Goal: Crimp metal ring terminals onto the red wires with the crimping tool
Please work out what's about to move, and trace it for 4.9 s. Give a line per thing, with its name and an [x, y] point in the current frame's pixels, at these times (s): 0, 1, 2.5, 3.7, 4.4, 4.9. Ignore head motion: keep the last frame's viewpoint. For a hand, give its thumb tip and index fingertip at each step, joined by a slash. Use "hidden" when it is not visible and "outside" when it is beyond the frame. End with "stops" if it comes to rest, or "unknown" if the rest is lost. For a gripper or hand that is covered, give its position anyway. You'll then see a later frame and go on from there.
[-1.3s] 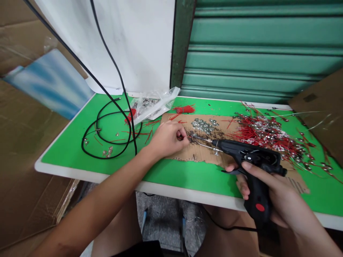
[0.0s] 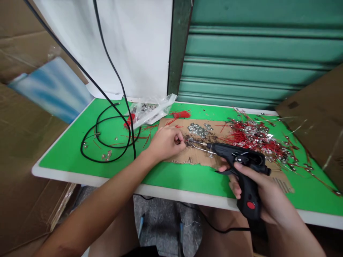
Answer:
black soldering gun with red sticker: [243, 165] [295, 173] [308, 180] [300, 177] [298, 174] [299, 177]
left hand: [180, 143]/[181, 144] [181, 143]/[181, 144] [203, 124]/[205, 124] [189, 130]/[192, 129] [192, 139]/[195, 136] [190, 135]/[188, 134]
right hand: [231, 162]/[222, 170] [298, 170]/[276, 160] [323, 179]/[299, 164] [315, 176]/[290, 161] [313, 175]/[289, 160] [311, 176]/[286, 161]

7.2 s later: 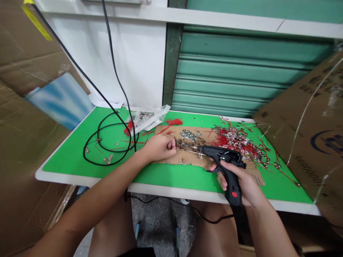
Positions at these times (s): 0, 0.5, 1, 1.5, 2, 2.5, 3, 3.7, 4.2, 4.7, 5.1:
black soldering gun with red sticker: [227, 162] [226, 162] [225, 162] [225, 162] [225, 162] [227, 162] [226, 162] [225, 162] [225, 162] [225, 162] [236, 163]
right hand: [219, 161]/[211, 167] [218, 161]/[213, 168] [217, 161]/[213, 166] [217, 162]/[214, 167] [215, 162]/[212, 168] [216, 162]/[213, 170] [216, 160]/[212, 170] [216, 162]/[213, 172] [216, 161]/[210, 168] [216, 161]/[210, 167] [233, 162]/[223, 159]

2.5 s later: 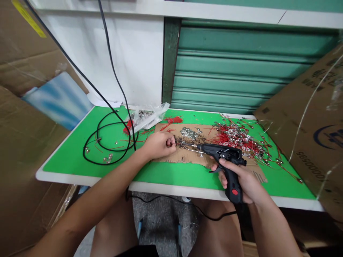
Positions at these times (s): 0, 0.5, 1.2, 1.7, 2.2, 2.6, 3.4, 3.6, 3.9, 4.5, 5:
black soldering gun with red sticker: [227, 159] [227, 159] [225, 159] [226, 159] [226, 159] [237, 160] [248, 164] [248, 163] [249, 163] [265, 167] [265, 166]
short red wire: [174, 142] [174, 142] [174, 141] [174, 142] [174, 141] [174, 141] [175, 142] [175, 142] [175, 142] [197, 146] hidden
left hand: [172, 146]/[171, 147] [172, 147]/[172, 147] [173, 147]/[172, 146] [173, 147]/[173, 146] [173, 147]/[172, 146] [172, 147]/[172, 146] [172, 147]/[173, 146] [173, 146]/[173, 146] [173, 145]/[173, 146] [195, 149]/[195, 151] [196, 126]/[190, 133]
right hand: [217, 159]/[214, 167] [217, 158]/[213, 168] [216, 159]/[213, 169] [217, 158]/[211, 165] [216, 158]/[211, 165] [234, 159]/[223, 157] [249, 159]/[234, 154] [248, 159]/[234, 154] [250, 158]/[235, 155] [274, 170]/[255, 158] [273, 168]/[256, 156]

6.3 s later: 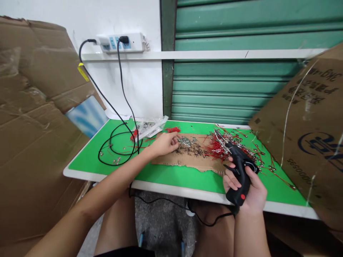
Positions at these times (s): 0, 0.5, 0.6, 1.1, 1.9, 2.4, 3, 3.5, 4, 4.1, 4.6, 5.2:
black soldering gun with red sticker: [241, 166] [236, 164] [235, 163] [234, 163] [231, 162] [223, 162] [209, 160] [207, 160] stops
short red wire: hidden hidden hidden [168, 138] [168, 136] [170, 146] stops
left hand: [177, 143]/[181, 141] [178, 147]/[179, 148] [177, 148]/[178, 149] [166, 140]/[166, 140] [167, 139]/[167, 140] [169, 149]/[170, 149] [167, 150]/[168, 151] stops
right hand: [244, 166]/[232, 158] [239, 163]/[228, 157] [238, 163]/[227, 157] [236, 163]/[226, 157] [232, 162]/[225, 156] [223, 161]/[218, 158] [202, 158]/[200, 167] [200, 159]/[200, 168] [199, 159]/[198, 168] [199, 159]/[199, 168] [196, 160]/[196, 168] [195, 159]/[195, 168]

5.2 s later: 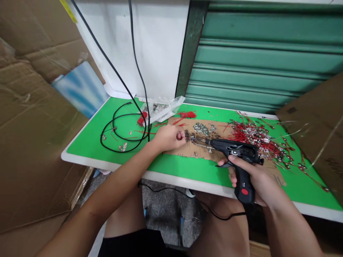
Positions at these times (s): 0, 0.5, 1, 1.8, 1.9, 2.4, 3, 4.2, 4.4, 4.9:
black soldering gun with red sticker: [238, 157] [238, 156] [239, 156] [265, 159] [269, 160] [282, 165] [304, 171] [290, 167] stops
short red wire: [184, 136] [184, 136] [185, 135] [184, 136] [185, 136] [185, 136] [246, 134] hidden hidden hidden
left hand: [183, 140]/[182, 140] [183, 140]/[182, 140] [183, 140]/[182, 140] [183, 141]/[183, 140] [184, 140]/[183, 140] [183, 139]/[184, 140] [247, 136]/[240, 137] [210, 130]/[207, 133] [202, 130]/[203, 132] [195, 140]/[199, 140]
right hand: [226, 155]/[220, 163] [226, 154]/[220, 162] [226, 155]/[219, 158] [267, 158]/[250, 152] [272, 161]/[255, 153] [290, 167]/[266, 155] [316, 176]/[293, 159] [299, 167]/[283, 158] [299, 168]/[281, 156] [298, 167]/[280, 156]

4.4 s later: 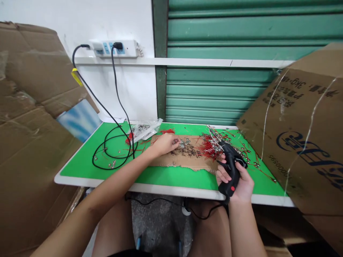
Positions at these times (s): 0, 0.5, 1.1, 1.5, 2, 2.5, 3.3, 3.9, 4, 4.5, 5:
black soldering gun with red sticker: [231, 162] [231, 162] [229, 162] [228, 161] [225, 160] [222, 159] [212, 162] stops
short red wire: hidden hidden hidden hidden [164, 141] [171, 150] stops
left hand: [177, 143]/[179, 144] [172, 151]/[176, 151] [178, 153]/[178, 153] [164, 145]/[162, 146] [159, 142]/[159, 144] [169, 154]/[170, 156] stops
right hand: [235, 162]/[227, 156] [234, 162]/[226, 156] [233, 162]/[226, 156] [231, 160]/[222, 155] [227, 158]/[219, 155] [224, 158]/[216, 156] [206, 162]/[203, 165] [202, 162]/[200, 166] [202, 163]/[199, 166] [201, 163]/[199, 171] [201, 163]/[199, 167]

